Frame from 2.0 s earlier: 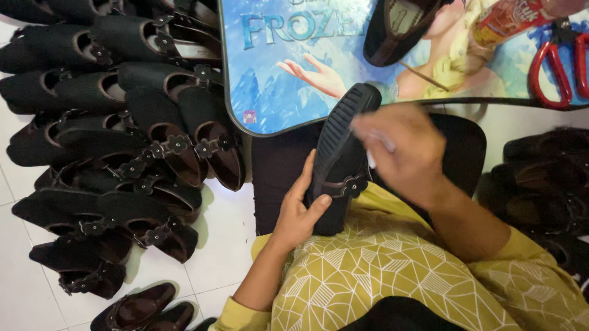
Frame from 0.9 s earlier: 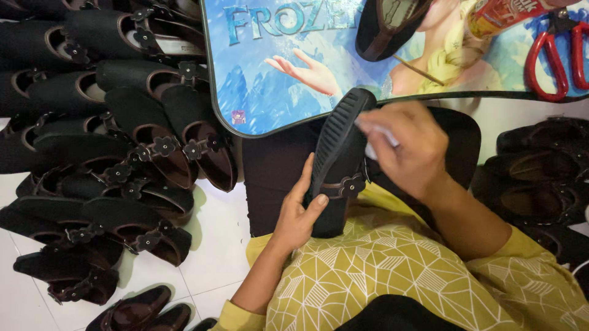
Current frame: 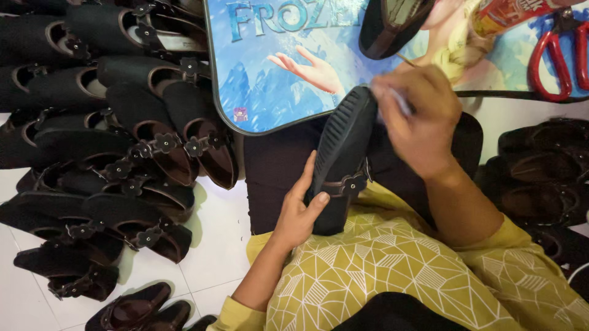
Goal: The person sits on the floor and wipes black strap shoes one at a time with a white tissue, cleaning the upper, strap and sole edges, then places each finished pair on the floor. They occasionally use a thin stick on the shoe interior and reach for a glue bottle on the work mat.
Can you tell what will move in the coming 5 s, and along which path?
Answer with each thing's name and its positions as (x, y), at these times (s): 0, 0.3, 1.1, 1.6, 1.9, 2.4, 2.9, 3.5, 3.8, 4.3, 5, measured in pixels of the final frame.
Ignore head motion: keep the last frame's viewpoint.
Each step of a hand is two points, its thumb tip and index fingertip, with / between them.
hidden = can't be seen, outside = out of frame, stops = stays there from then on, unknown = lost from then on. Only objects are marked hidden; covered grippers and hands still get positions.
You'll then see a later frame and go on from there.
white tissue: (396, 99) (370, 139) (383, 110) (371, 124) (380, 126) (351, 146) (369, 97) (356, 207) (329, 210) (364, 137) (361, 67)
black flower-strap shoe: (341, 162) (339, 163) (339, 162) (339, 164) (340, 163) (324, 164) (311, 155) (319, 144) (325, 138) (163, 274) (213, 261)
left hand: (329, 192)/(314, 153) (326, 193)/(315, 153) (323, 193)/(314, 154) (322, 193)/(314, 155) (322, 193)/(314, 155) (301, 187)/(317, 171) (275, 166)/(326, 166) (288, 171)/(331, 163) (293, 168)/(337, 158) (201, 263)/(197, 244) (237, 244)/(227, 245)
right hand: (377, 99)/(375, 96) (367, 111)/(364, 102) (371, 138)/(359, 127) (370, 144)/(359, 132) (385, 115)/(377, 106) (357, 129)/(348, 115) (374, 81)/(367, 78) (362, 193)/(348, 190) (352, 211)/(341, 207) (367, 117)/(363, 114) (360, 52)/(351, 44)

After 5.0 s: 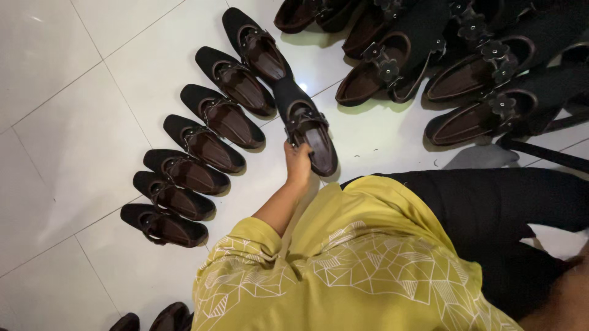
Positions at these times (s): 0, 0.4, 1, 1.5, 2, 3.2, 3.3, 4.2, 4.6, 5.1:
white tissue: (555, 241) (543, 237) (531, 240) (535, 274) outside outside outside outside (565, 264) outside
black flower-strap shoe: (304, 124) (307, 130) (328, 126) stops
black flower-strap shoe: (306, 13) (306, 13) outside outside outside outside outside outside outside outside
left hand: (310, 141)/(301, 129) (305, 143)/(299, 131) (316, 21)/outside outside outside (548, 177)/(583, 176) (528, 182)/(561, 180) outside/(563, 198) (559, 221)/(529, 237) (560, 193)/(566, 214)
right hand: (583, 240)/(579, 228) (585, 231)/(580, 218) (569, 231)/(572, 227) (572, 291)/(576, 285) outside outside outside unknown

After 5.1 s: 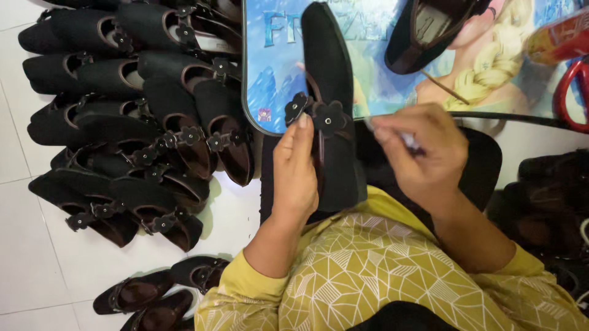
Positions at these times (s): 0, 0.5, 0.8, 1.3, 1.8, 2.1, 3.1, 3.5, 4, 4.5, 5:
white tissue: (405, 140) (386, 159) (399, 152) (428, 100) (422, 121) (405, 117) (403, 146) (406, 126) (410, 140) (414, 155) (418, 171)
black flower-strap shoe: (329, 115) (327, 110) (339, 155) (354, 165) (356, 182) (350, 180) stops
left hand: (303, 123)/(328, 116) (341, 160)/(325, 152) (343, 195)/(342, 184) (359, 201)/(348, 194) (320, 159)/(355, 170) (314, 164)/(339, 162) (319, 169)/(334, 172) (315, 165)/(345, 166) (319, 165)/(339, 178) (318, 169)/(332, 176) (313, 166)/(347, 177)
right hand: (381, 126)/(381, 118) (385, 145)/(387, 137) (408, 122)/(415, 118) (409, 90)/(409, 88) (419, 84)/(423, 81) (403, 108)/(406, 105) (380, 142)/(379, 138) (414, 119)/(422, 111) (377, 153)/(376, 142) (385, 154)/(381, 142) (409, 149)/(406, 141)

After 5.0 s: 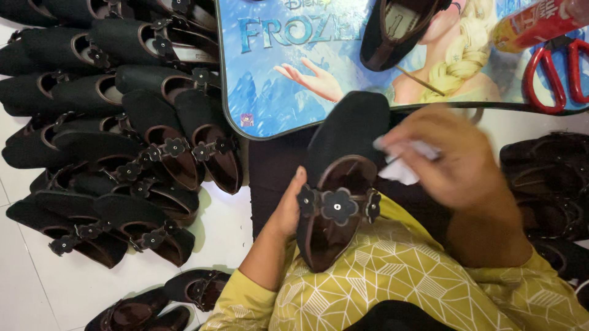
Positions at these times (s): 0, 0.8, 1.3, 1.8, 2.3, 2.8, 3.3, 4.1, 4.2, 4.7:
white tissue: (403, 164) (329, 174) (357, 141) (374, 170) (358, 161) (350, 163) (342, 165) (359, 173) (364, 166) (394, 132)
black flower-strap shoe: (341, 184) (338, 140) (310, 128) (314, 122) (318, 127) (355, 125) (327, 122) (341, 120) (350, 122) (282, 103)
left hand: (301, 168)/(337, 176) (336, 177)/(315, 122) (277, 132)/(287, 109) (281, 131)/(280, 107) (271, 142)/(297, 121) (318, 160)/(322, 131) (266, 132)/(277, 119) (283, 121)/(300, 103) (288, 124)/(295, 105) (229, 124)/(262, 95)
right hand: (392, 143)/(388, 135) (347, 155)/(339, 149) (370, 121)/(367, 112) (382, 209)/(365, 205) (377, 166)/(374, 150) (348, 195)/(337, 138) (353, 240)/(340, 176) (385, 183)/(373, 173) (351, 189)/(342, 185) (416, 124)/(428, 113)

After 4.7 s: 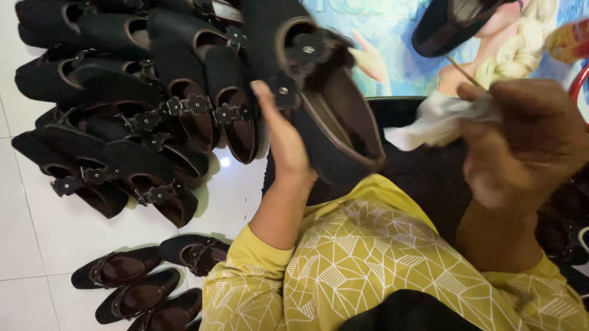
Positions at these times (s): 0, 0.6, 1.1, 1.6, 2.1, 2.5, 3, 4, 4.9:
white tissue: (433, 121) (387, 107) (309, 140) (300, 161) (305, 118) (249, 169) (306, 125) (303, 119) (306, 126)
black flower-strap shoe: (195, 252) (195, 252) (195, 252) (195, 252) (195, 252) (195, 252) (195, 252) (195, 252) (168, 232)
black flower-strap shoe: (313, 78) (268, 81) (248, 102) (215, 117) (204, 136) (211, 124) (133, 250) (208, 282) (166, 279)
left hand: (258, 89)/(293, 67) (265, 122)/(244, 103) (230, 111)/(258, 79) (218, 112)/(239, 84) (222, 127)/(259, 119) (209, 121)/(256, 98) (154, 240)/(165, 214) (247, 239)/(247, 255) (179, 239)/(195, 249)
right hand: (457, 117)/(474, 106) (396, 75)/(399, 67) (309, 151)/(311, 155) (306, 169)/(302, 179) (317, 95)/(320, 92) (263, 185)/(252, 187) (302, 105)/(300, 104) (295, 104)/(289, 102) (297, 113)/(295, 110)

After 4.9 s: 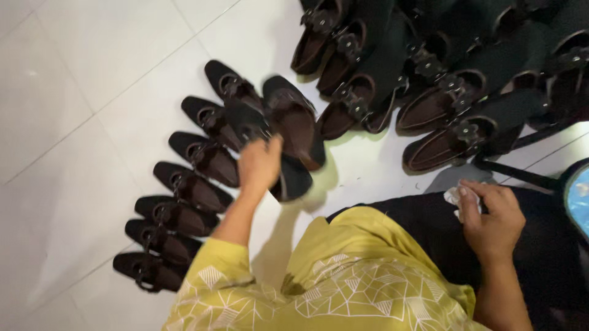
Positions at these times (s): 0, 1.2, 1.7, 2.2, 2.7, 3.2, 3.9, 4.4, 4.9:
white tissue: (455, 200) (441, 203) (420, 202) outside outside outside outside outside outside
black flower-strap shoe: (294, 122) (256, 19) stops
black flower-strap shoe: (267, 147) (241, 45) stops
black flower-strap shoe: (318, 32) (334, 1) outside outside outside outside outside hidden hidden
black flower-strap shoe: (348, 48) (351, 42) outside outside outside outside stops
left hand: (280, 132)/(270, 149) (334, 59)/(316, 38) outside outside outside outside outside (493, 212)/(512, 203) (582, 229)/(566, 213)
right hand: (464, 186)/(466, 183) (445, 197)/(449, 189) (421, 194)/(424, 186) outside outside outside outside unknown

